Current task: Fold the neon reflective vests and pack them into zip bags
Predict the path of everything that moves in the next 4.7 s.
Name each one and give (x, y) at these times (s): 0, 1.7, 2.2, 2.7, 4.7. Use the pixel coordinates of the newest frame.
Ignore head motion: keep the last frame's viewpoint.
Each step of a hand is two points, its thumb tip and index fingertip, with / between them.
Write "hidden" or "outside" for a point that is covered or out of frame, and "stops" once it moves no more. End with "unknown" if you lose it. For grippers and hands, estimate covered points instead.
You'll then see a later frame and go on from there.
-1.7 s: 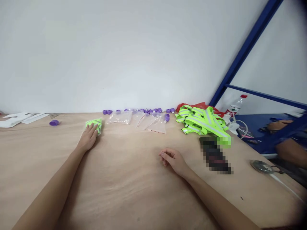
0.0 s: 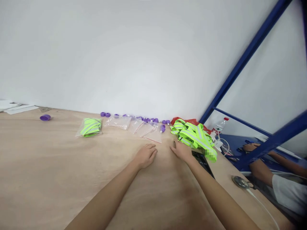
neon reflective strap vest with black buckles: hidden hidden hidden (153, 154) (153, 134)
left hand: (156, 151)/(158, 153) (157, 152)/(158, 149) (153, 143)/(156, 143) (143, 137)/(144, 139) (125, 105)/(122, 97)

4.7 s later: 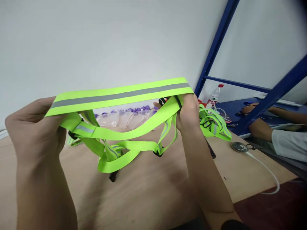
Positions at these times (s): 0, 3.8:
neon reflective strap vest with black buckles: (122, 131) (112, 154)
left hand: (76, 106)/(68, 97) (100, 120)/(103, 106)

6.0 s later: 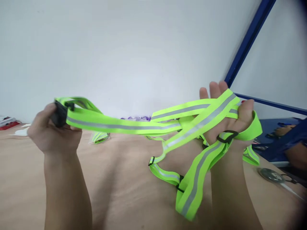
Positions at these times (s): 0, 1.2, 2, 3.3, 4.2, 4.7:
neon reflective strap vest with black buckles: (185, 134) (177, 145) (171, 142) (147, 163) (147, 165) (152, 159)
right hand: (251, 92)/(224, 85) (199, 99)/(180, 90) (204, 100)/(184, 92) (178, 144)/(170, 144) (160, 127)/(154, 112) (177, 110)/(174, 113)

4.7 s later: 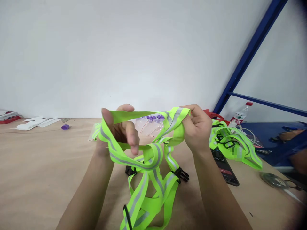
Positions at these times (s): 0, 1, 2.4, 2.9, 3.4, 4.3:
neon reflective strap vest with black buckles: (153, 160) (154, 156) (156, 159) (144, 169) (144, 172) (153, 148)
left hand: (107, 108)/(135, 110) (133, 124)/(135, 114) (133, 115)/(132, 119) (133, 121)/(134, 120) (117, 115)/(117, 110) (148, 132)/(136, 139)
right hand: (180, 109)/(177, 112) (201, 102)/(195, 104) (182, 109)/(183, 109) (138, 155)/(137, 148) (138, 164)/(139, 161) (157, 123)/(157, 121)

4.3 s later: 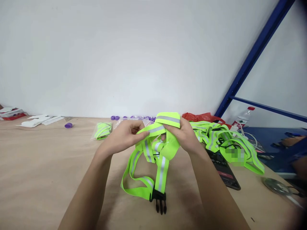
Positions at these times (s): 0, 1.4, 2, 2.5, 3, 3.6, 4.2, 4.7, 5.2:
neon reflective strap vest with black buckles: (156, 148) (157, 149) (155, 153) (159, 154) (152, 159) (142, 149) (145, 158) (152, 160) (148, 154)
left hand: (151, 133)/(139, 139) (151, 128)/(153, 109) (150, 125)/(147, 124) (143, 116)/(147, 112) (127, 106)/(131, 100) (118, 103)/(122, 98) (144, 113)/(148, 126) (152, 134)/(157, 126) (135, 112)/(134, 113)
right hand: (160, 124)/(160, 123) (158, 130)/(154, 113) (163, 126)/(158, 112) (173, 129)/(161, 113) (157, 153)/(144, 129) (156, 141)/(156, 141) (182, 115)/(173, 121) (204, 111)/(189, 122) (189, 114)/(190, 114)

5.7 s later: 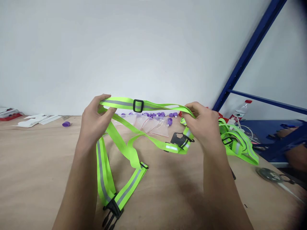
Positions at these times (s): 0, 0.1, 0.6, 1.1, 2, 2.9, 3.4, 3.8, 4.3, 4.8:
neon reflective strap vest with black buckles: (132, 148) (131, 149) (133, 160) (139, 158) (138, 156) (143, 155) (140, 155) (150, 154) (148, 160) (143, 161)
left hand: (116, 106)/(112, 96) (115, 106)/(112, 94) (145, 123)/(156, 108) (151, 127)/(154, 108) (136, 121)/(134, 126) (147, 123)/(140, 125) (123, 112)/(127, 108) (123, 107)/(121, 105) (158, 134)/(152, 145) (141, 118)/(144, 122)
right hand: (185, 112)/(182, 111) (185, 116)/(184, 120) (154, 146)/(151, 126) (164, 125)/(166, 127) (172, 117)/(174, 119) (174, 113)/(173, 114) (171, 112)/(171, 114) (180, 112)/(179, 109) (172, 112)/(167, 113) (179, 132)/(170, 143)

